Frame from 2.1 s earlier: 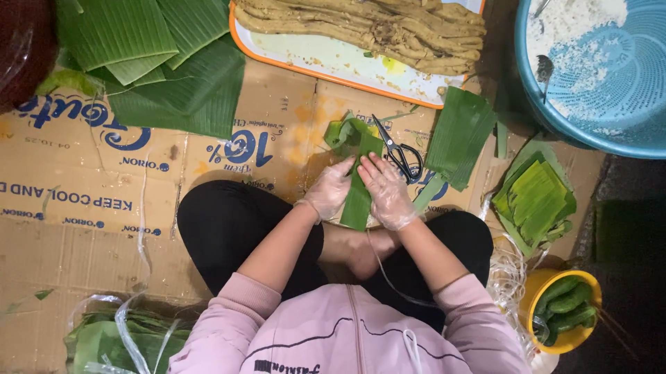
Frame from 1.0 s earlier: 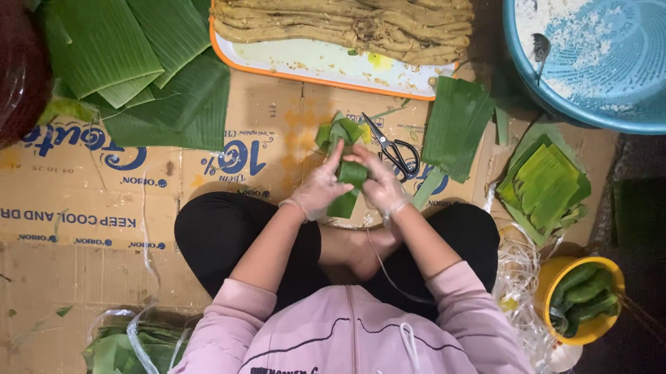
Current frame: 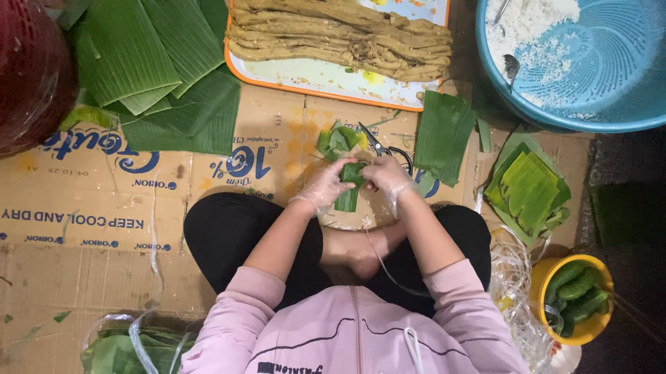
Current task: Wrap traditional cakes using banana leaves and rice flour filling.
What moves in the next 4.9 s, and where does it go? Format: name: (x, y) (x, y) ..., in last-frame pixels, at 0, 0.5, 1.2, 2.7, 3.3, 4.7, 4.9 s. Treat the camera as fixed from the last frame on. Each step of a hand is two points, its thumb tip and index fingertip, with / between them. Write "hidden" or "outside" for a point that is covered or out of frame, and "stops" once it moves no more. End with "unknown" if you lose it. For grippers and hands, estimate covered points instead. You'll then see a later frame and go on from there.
banana-leaf wrapped cake: (352, 175) (351, 174) (346, 178) (338, 180) (344, 181) (348, 176) (342, 180)
wide banana leaf strip: hidden hidden (431, 129) (333, 194) (336, 195) (332, 163) hidden
left hand: (353, 191)/(356, 162) (351, 189)/(353, 159) (351, 191)/(346, 167) (345, 184)/(342, 165) (343, 183)/(340, 167) (374, 191)/(340, 145) (363, 185)/(323, 151)
right hand: (367, 175)/(367, 176) (374, 174)/(375, 172) (415, 143)/(434, 142) (336, 175)/(340, 168) (334, 177)/(346, 162) (326, 186)/(342, 168) (325, 185)/(339, 168)

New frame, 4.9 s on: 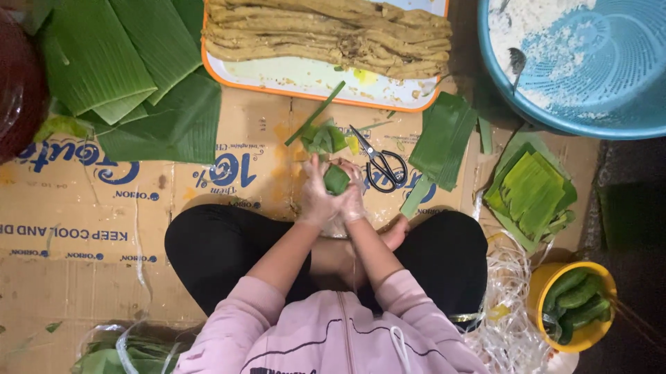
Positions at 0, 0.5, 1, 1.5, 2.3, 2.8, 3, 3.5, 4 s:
left hand: (356, 187)/(313, 151) (355, 186)/(337, 160) (351, 185)/(339, 163) (353, 182)/(340, 159) (357, 191)/(346, 170) (356, 188)/(345, 168) (356, 182)/(348, 166) (353, 215)/(311, 162) (360, 187)/(331, 158)
right hand: (319, 183)/(334, 165) (347, 204)/(356, 190) (353, 182)/(354, 182) (353, 189)/(351, 193) (382, 204)/(383, 214) (346, 188)/(350, 158) (322, 198)/(340, 166) (321, 188)/(339, 168) (335, 190)/(351, 164)

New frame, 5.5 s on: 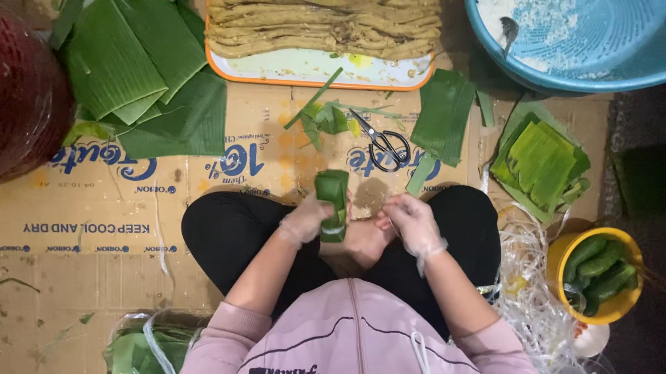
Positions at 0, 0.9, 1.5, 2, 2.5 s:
banana-leaf wrapped cake: (332, 205) (341, 199) (358, 222) (340, 212) (338, 183)
white plastic tying string: (366, 217) (360, 218) (352, 219) (340, 211) (348, 201)
left hand: (346, 206)/(349, 195) (359, 225)/(351, 198) (356, 241)/(350, 224) (346, 233)/(344, 212) (347, 203)/(341, 185)
right hand: (389, 208)/(385, 204) (369, 219)/(372, 226) (355, 209)/(357, 211) (342, 216)/(347, 219) (358, 218)/(361, 214)

